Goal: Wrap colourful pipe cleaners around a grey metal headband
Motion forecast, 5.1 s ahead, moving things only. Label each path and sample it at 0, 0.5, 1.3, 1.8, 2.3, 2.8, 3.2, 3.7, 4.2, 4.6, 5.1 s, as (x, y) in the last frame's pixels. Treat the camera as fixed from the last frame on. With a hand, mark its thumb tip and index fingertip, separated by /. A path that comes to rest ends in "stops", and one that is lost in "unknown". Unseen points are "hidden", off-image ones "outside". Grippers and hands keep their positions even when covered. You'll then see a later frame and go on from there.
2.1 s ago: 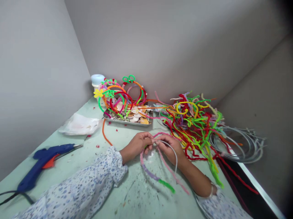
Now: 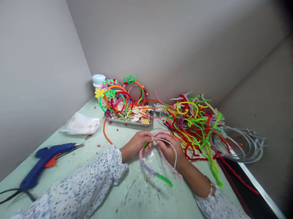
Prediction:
light pink pipe cleaner: (165, 160) (163, 159) (166, 140) (166, 135) (166, 136) (165, 136) (163, 136) (160, 136) (160, 135) (160, 136) (166, 127)

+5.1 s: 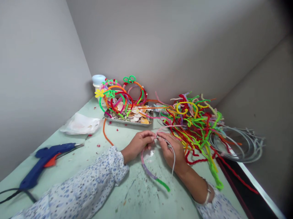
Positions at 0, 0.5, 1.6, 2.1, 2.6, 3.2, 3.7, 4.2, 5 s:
light pink pipe cleaner: (166, 127) (166, 126) (168, 120) (170, 119) (173, 124) (170, 122) (177, 134) (178, 138) (179, 147)
left hand: (156, 138)/(156, 139) (155, 140)/(155, 140) (156, 141)/(156, 140) (156, 140)/(155, 140) (156, 142)/(157, 141) (157, 138)/(155, 141) (158, 138)/(155, 142) (158, 141)/(156, 144) (157, 142)/(155, 145)

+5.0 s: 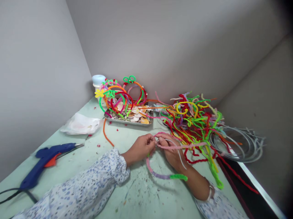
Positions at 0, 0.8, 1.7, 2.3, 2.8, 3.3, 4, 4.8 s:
light pink pipe cleaner: (179, 147) (183, 151) (169, 141) (164, 138) (164, 136) (163, 137) (158, 137) (158, 137)
left hand: (157, 142)/(156, 145) (158, 140)/(156, 142) (156, 139)/(154, 142) (157, 141)/(154, 143) (155, 138)/(152, 140) (155, 138)/(154, 140) (156, 138)/(153, 140) (156, 138)/(155, 142)
right hand: (160, 138)/(156, 137) (165, 134)/(160, 134) (159, 141)/(156, 139) (160, 141)/(156, 140) (161, 139)/(160, 138) (160, 139)/(157, 138) (162, 138)/(160, 139) (161, 141)/(159, 138)

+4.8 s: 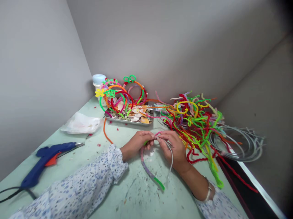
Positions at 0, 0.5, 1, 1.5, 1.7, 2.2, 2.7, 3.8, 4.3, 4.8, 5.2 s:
light pink pipe cleaner: (157, 136) (159, 135) (168, 126) (171, 122) (171, 121) (173, 125) (176, 126) (179, 136) (179, 141) (179, 149) (176, 156)

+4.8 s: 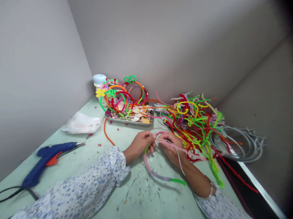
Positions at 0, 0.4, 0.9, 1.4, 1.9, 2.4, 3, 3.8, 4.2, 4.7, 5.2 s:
light pink pipe cleaner: (179, 149) (177, 157) (174, 156) (177, 154) (174, 160) (168, 157) (166, 155) (164, 141) (163, 139) stops

